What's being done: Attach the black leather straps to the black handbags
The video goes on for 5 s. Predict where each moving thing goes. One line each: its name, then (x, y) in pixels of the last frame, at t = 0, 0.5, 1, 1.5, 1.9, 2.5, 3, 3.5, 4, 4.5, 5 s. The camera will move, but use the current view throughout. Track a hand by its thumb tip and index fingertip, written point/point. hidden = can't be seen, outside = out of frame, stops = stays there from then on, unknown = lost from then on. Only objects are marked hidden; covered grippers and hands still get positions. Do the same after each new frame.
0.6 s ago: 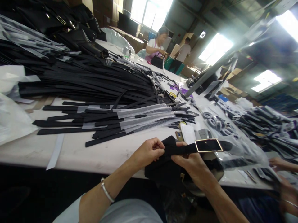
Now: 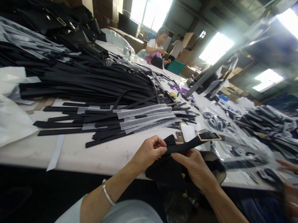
black handbag: (179, 168) (182, 170) (181, 171) (180, 171) (179, 171) (178, 173) (183, 174) (192, 175) (204, 181) (221, 192) (220, 191)
black strap with gold buckle: (209, 136) (210, 141) (212, 143) (211, 144) (210, 150) (206, 150) (203, 139) (203, 149) (220, 158) (221, 150) (221, 138)
left hand: (167, 150)/(165, 148) (168, 150)/(168, 149) (169, 150)/(169, 150) (167, 149)/(169, 151) (166, 150)/(168, 149) (166, 150)/(168, 148) (169, 147)/(173, 142) (185, 156)/(177, 158) (203, 154)/(201, 154) (227, 162)/(224, 165) (217, 146)/(213, 154)
right hand: (173, 152)/(170, 148) (173, 151)/(171, 149) (173, 150)/(170, 147) (173, 150)/(172, 147) (174, 151)/(173, 147) (174, 152)/(174, 149) (186, 162)/(178, 146) (222, 130)/(212, 137) (246, 178)/(216, 166) (256, 167)/(246, 163) (244, 143)/(240, 131)

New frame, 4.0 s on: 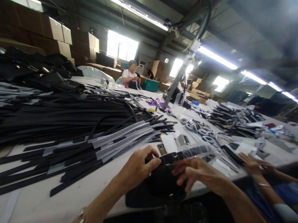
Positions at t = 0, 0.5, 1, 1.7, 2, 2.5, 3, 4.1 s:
black handbag: (161, 185) (167, 187) (162, 185) (148, 167) (142, 167) (144, 172) (143, 175) (145, 170)
black strap with gold buckle: (170, 159) (162, 150) (158, 141) (155, 134) (157, 135) (158, 135) (154, 138) (152, 147)
left hand: (158, 160)/(159, 160) (172, 160)/(170, 163) (162, 150)/(160, 157) (161, 142)/(163, 148) (162, 144)/(164, 144) (157, 145)/(156, 131) (151, 148)/(149, 133) (146, 170)/(145, 171)
right hand: (183, 168)/(174, 167) (190, 157)/(188, 156) (176, 142)/(172, 134) (165, 136)/(162, 130) (166, 136)/(164, 137) (167, 140)/(164, 143) (160, 148)/(159, 153) (164, 128)/(159, 124)

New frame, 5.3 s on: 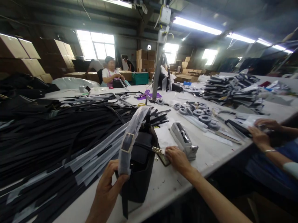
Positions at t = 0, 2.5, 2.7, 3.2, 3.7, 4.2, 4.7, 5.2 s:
black handbag: (139, 167) (134, 170) (134, 170) (134, 170) (134, 170) (134, 170) (120, 181) (120, 179)
black strap with gold buckle: (129, 142) (136, 138) (136, 138) (136, 138) (136, 138) (142, 135) (136, 142) (134, 143)
translucent protective sleeve: hidden hidden hidden (145, 211) outside outside outside outside
left hand: (124, 173)/(124, 173) outside outside (149, 205)/(155, 197) outside outside outside outside
right hand: (167, 155)/(165, 156) (161, 150)/(163, 153) (166, 148)/(166, 152) outside outside (123, 220)/(126, 216) outside outside

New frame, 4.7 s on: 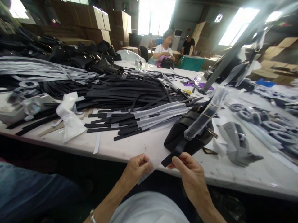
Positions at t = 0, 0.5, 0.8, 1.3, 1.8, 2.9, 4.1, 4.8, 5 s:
black handbag: (189, 133) (188, 133) (189, 132) (189, 132) (189, 132) (189, 132) (192, 124) (187, 126) (187, 125)
black strap with gold buckle: (208, 113) (206, 114) (207, 113) (207, 113) (207, 113) (206, 113) (203, 111) (200, 112) (199, 111)
translucent protective sleeve: (147, 171) (152, 178) (153, 178) (152, 179) (153, 177) (156, 178) (172, 154) (181, 144) (180, 142)
left hand: (152, 164)/(148, 167) (159, 167)/(156, 169) (160, 169)/(156, 171) (159, 171)/(155, 172) (161, 168)/(156, 171) (164, 169)/(159, 170) (180, 131)/(176, 135) (179, 143)/(184, 144) (179, 144)/(184, 138)
right hand: (173, 157)/(172, 159) (169, 159)/(169, 160) (171, 158)/(172, 160) (171, 158)/(172, 160) (171, 159)/(172, 160) (170, 162)/(171, 165) (184, 137)/(181, 146) (182, 132)/(184, 144) (182, 131)/(182, 143)

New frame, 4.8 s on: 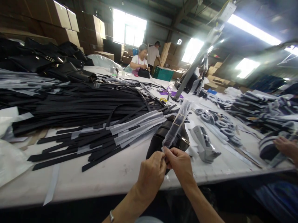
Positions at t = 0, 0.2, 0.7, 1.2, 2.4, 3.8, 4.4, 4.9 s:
black handbag: (168, 141) (167, 141) (167, 146) (170, 144) (177, 144) (171, 141) (168, 140) (167, 142)
translucent protective sleeve: (164, 161) (162, 159) (159, 167) (158, 178) (164, 168) (164, 161) (157, 175) (159, 184)
left hand: (161, 160)/(167, 160) (162, 161)/(166, 153) (152, 180)/(155, 186) (148, 157)/(152, 166) (172, 159)/(166, 163) (168, 159)/(166, 164) (163, 156)/(166, 165) (166, 161)/(167, 169)
right hand: (163, 147)/(167, 160) (164, 148)/(164, 159) (165, 147)/(166, 159) (167, 146)/(169, 162) (214, 142)/(213, 144) (174, 161)/(178, 167) (167, 157)/(168, 161) (163, 157)/(169, 164)

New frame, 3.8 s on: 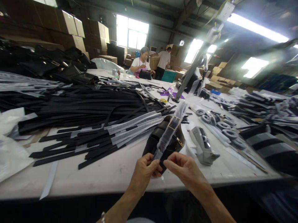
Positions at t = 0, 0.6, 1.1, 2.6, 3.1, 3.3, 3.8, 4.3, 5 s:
black strap with gold buckle: (174, 123) (172, 123) (174, 125) (180, 130) (175, 127) (174, 126) (175, 126) (173, 125) (176, 124)
translucent protective sleeve: (156, 161) (150, 176) (151, 184) (158, 165) (148, 192) (148, 192) (150, 186) (155, 175) (153, 179)
left hand: (160, 159)/(158, 164) (155, 156)/(158, 165) (157, 161)/(158, 169) (155, 163)/(158, 167) (156, 163)/(156, 173) (156, 163)/(157, 173) (157, 161)/(159, 174) (159, 163)/(158, 176) (157, 185)/(158, 198)
right hand: (165, 160)/(169, 167) (159, 157)/(161, 161) (156, 157)/(162, 164) (160, 162)/(163, 170) (159, 160)/(162, 168) (159, 159)/(164, 170) (160, 161)/(159, 167) (156, 160)/(155, 166) (156, 155)/(150, 161)

